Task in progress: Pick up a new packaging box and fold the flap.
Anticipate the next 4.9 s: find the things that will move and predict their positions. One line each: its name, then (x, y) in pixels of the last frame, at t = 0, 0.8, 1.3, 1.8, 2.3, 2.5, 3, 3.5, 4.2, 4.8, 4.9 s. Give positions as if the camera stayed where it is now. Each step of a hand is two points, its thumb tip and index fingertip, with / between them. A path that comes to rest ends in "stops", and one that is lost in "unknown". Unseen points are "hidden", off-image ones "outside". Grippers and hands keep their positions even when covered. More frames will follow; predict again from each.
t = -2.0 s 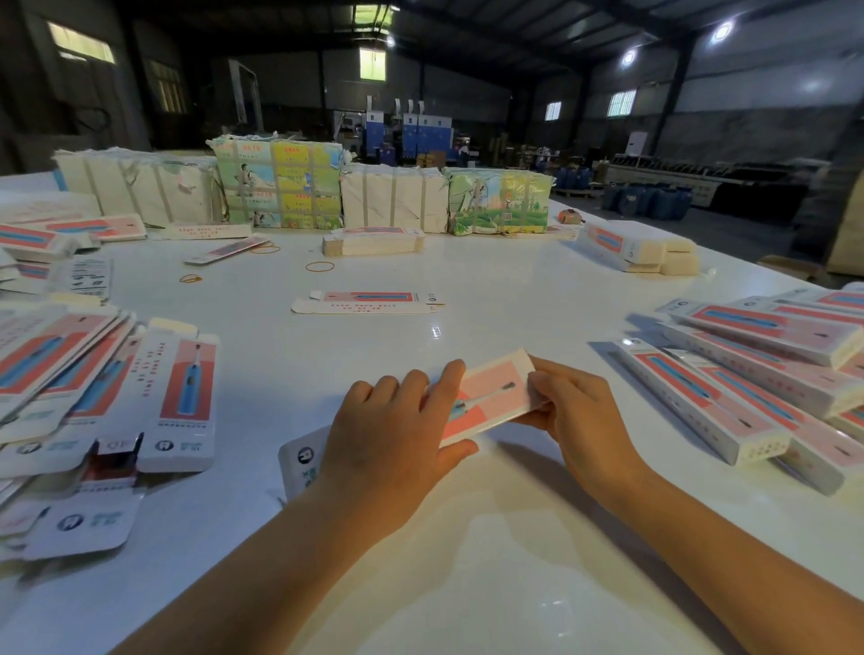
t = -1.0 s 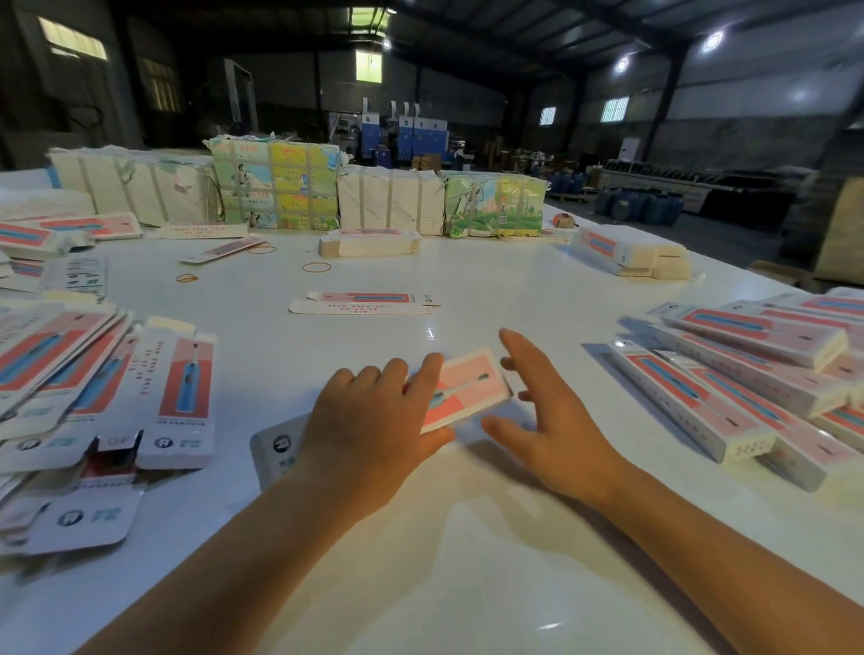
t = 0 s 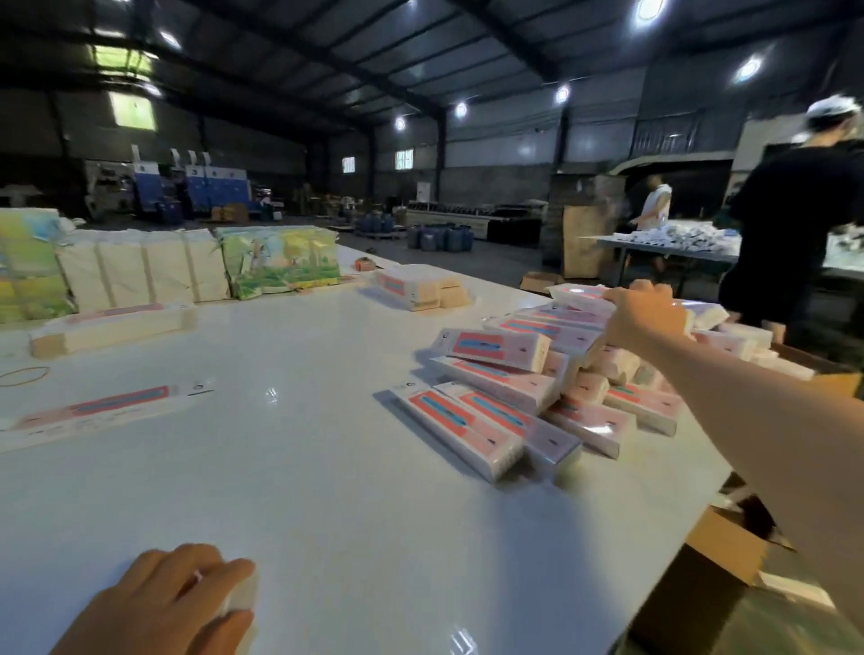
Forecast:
pink and white toothbrush box: (602, 301) hidden hidden hidden (483, 330) stops
pink and white toothbrush box: outside outside outside outside (143, 610) (95, 622) (60, 594) (84, 594) (79, 643) (83, 636) (76, 636)
left hand: (253, 579)/(253, 560) (226, 597)/(241, 549) outside outside (232, 630)/(171, 520) (214, 609)/(148, 504) (181, 566)/(135, 496) (205, 559)/(151, 491) (223, 598)/(185, 501) (225, 579)/(185, 480) (227, 570)/(182, 479)
right hand: (625, 317)/(611, 292) (259, 518)/(254, 518) (270, 523)/(260, 524) (256, 513)/(251, 516) (271, 516)/(265, 509) (295, 445)/(280, 425) (256, 472)/(252, 435) (244, 482)/(230, 449) (264, 496)/(257, 511) (241, 498)/(228, 505) (235, 485)/(227, 509)

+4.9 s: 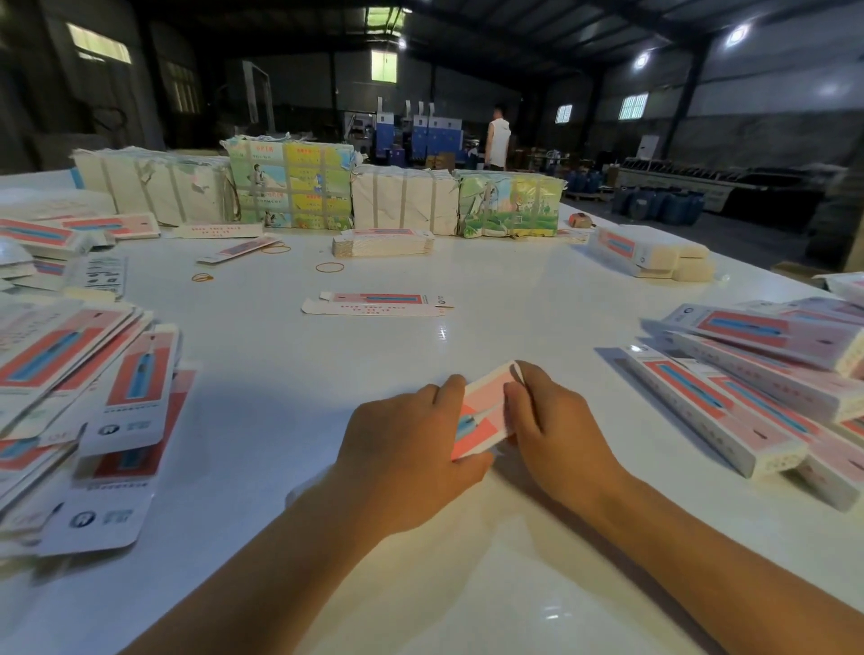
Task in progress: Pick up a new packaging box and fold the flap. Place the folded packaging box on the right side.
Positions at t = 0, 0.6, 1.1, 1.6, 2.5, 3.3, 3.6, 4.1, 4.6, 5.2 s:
pink and white toothbrush box: (425, 435) (423, 430) (418, 434) (416, 428) outside hidden hidden hidden hidden hidden
pink and white toothbrush box: (135, 385) (135, 385) (135, 385) (135, 385) (135, 385) (135, 385) (135, 385) (124, 391) (257, 403) (433, 417)
left hand: (502, 439)/(475, 359) (481, 462)/(456, 384) (478, 463)/(452, 391) (498, 417)/(459, 341) (522, 452)/(505, 425) (508, 451)/(510, 426) (496, 453)/(500, 431) (195, 369)/(152, 376) (247, 337)/(257, 332) (465, 442)/(445, 378)
right hand: (508, 378)/(496, 395) (539, 363)/(502, 383) (529, 378)/(509, 385) (515, 373)/(489, 376) outside (537, 365)/(518, 361) (503, 413)/(496, 411) (513, 418)/(499, 420) (512, 413)/(501, 415) (520, 383)/(492, 399)

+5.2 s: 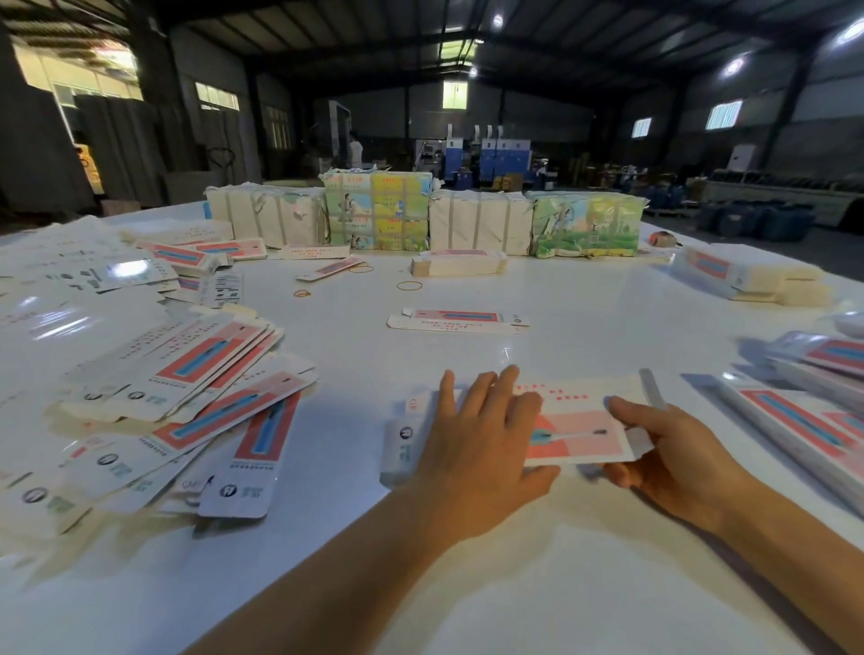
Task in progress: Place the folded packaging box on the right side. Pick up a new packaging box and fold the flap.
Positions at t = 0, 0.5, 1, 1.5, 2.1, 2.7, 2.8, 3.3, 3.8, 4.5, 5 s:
pink and white toothbrush box: (520, 428) (507, 413) (498, 427) (509, 426) (515, 433) (509, 433) (508, 432) (546, 425) outside hidden hidden
left hand: (549, 456)/(528, 393) (563, 440)/(519, 369) (560, 454)/(516, 391) (573, 446)/(524, 388) (569, 458)/(522, 394) (569, 446)/(518, 388) (571, 442)/(516, 387) (561, 446)/(521, 389) (557, 465)/(539, 439) (552, 458)/(549, 447) (314, 332)/(310, 324)
right hand: (606, 402)/(575, 416) (623, 392)/(607, 377) (604, 399)/(593, 379) (602, 390)/(636, 347) (631, 375)/(592, 380) (613, 391)/(594, 382) (597, 414)/(585, 378) (591, 456)/(567, 388) outside (557, 438)/(545, 437) (559, 440)/(543, 441)

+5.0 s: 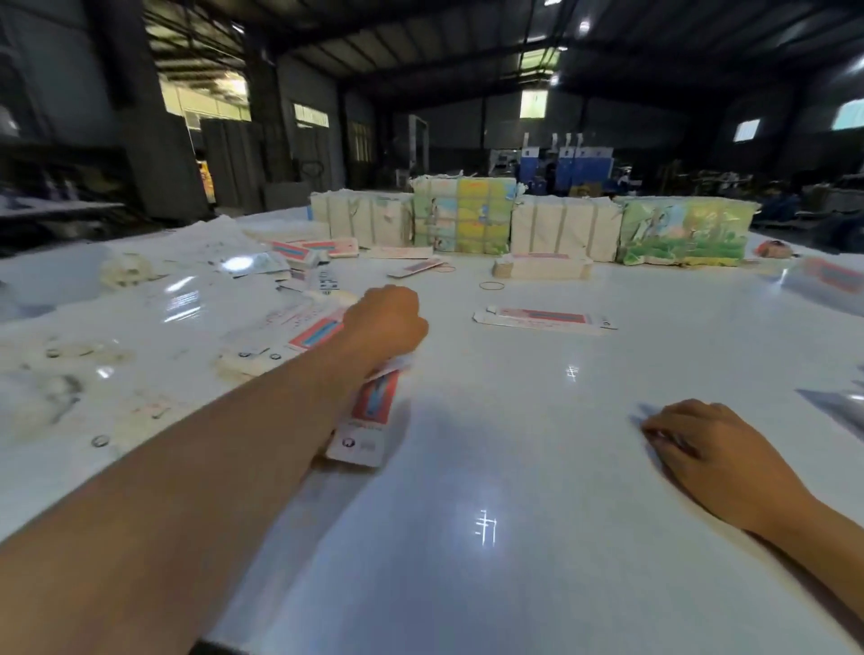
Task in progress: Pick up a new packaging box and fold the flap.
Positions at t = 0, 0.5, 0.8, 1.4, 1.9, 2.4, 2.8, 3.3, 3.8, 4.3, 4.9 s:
pink and white toothbrush box: (300, 335) (295, 343) (421, 278) (622, 421) (583, 396) (580, 416) (583, 423) (586, 422) (589, 419) (580, 419) (564, 434)
left hand: (417, 316)/(412, 310) (340, 334)/(317, 335) (416, 295)/(416, 286) (580, 446)/(605, 413) (633, 414)/(583, 356) (632, 452)/(577, 397) (655, 451)/(597, 383) (658, 455)/(616, 361) (657, 447)/(600, 370) (664, 442)/(610, 359) (657, 452)/(601, 400)
right hand: (659, 440)/(640, 439) (662, 443)/(644, 439) (653, 432)/(637, 428) (741, 372)/(701, 395) (756, 367)/(736, 361) (693, 394)/(685, 366) (700, 405)/(692, 415) (682, 390)/(672, 396) (723, 392)/(682, 388) (704, 397)/(669, 393) (664, 471)/(637, 387)

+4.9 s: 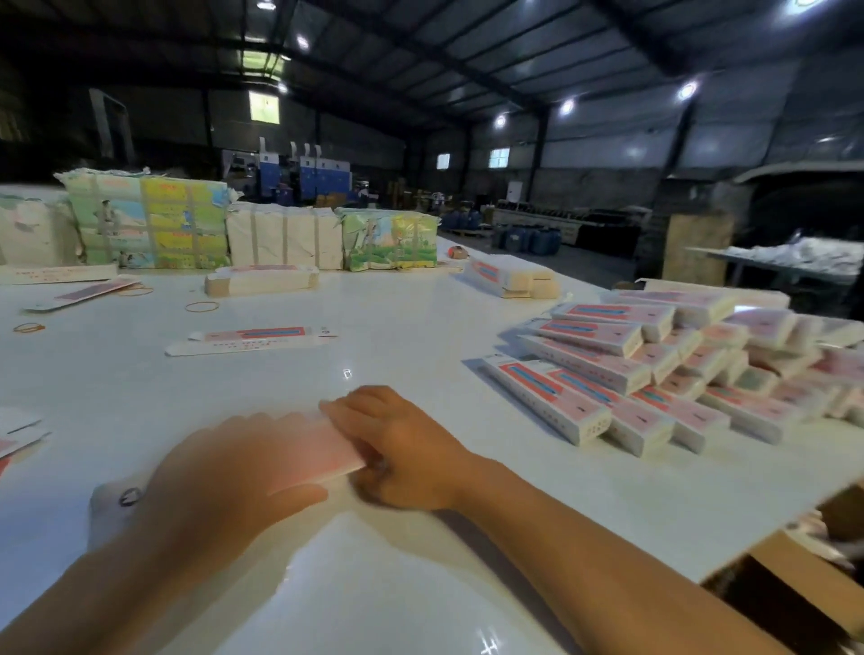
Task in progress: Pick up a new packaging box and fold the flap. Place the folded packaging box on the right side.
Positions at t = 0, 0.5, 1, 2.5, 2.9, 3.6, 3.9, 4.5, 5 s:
pink and white toothbrush box: (250, 470) (638, 213) hidden hidden hidden hidden hidden hidden hidden
pink and white toothbrush box: hidden hidden hidden hidden (287, 460) (269, 444) (274, 441) (274, 466) (267, 467)
left hand: (333, 460)/(296, 417) (357, 472)/(346, 449) (353, 469)/(364, 455) unknown
right hand: (361, 467)/(328, 394) (675, 232)/(664, 213) (618, 230)/(600, 220) unknown

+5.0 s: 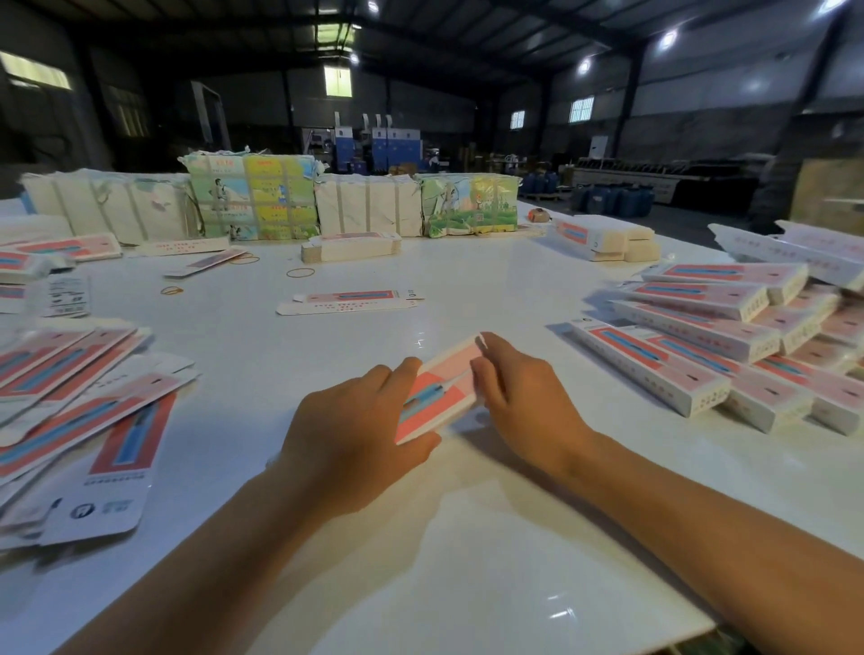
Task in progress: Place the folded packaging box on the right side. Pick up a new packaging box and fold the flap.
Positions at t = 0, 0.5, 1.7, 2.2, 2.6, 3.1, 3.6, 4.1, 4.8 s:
pink and white toothbrush box: (385, 412) (365, 414) (329, 415) (466, 271) hidden hidden hidden hidden hidden
pink and white toothbrush box: outside outside outside outside outside outside outside outside (412, 407)
left hand: (444, 431)/(421, 347) (424, 431)/(403, 359) (423, 402)/(397, 346) unknown
right hand: (476, 354)/(475, 361) (476, 350)/(448, 353) (444, 385)/(433, 337) (528, 314)/(523, 250) unknown

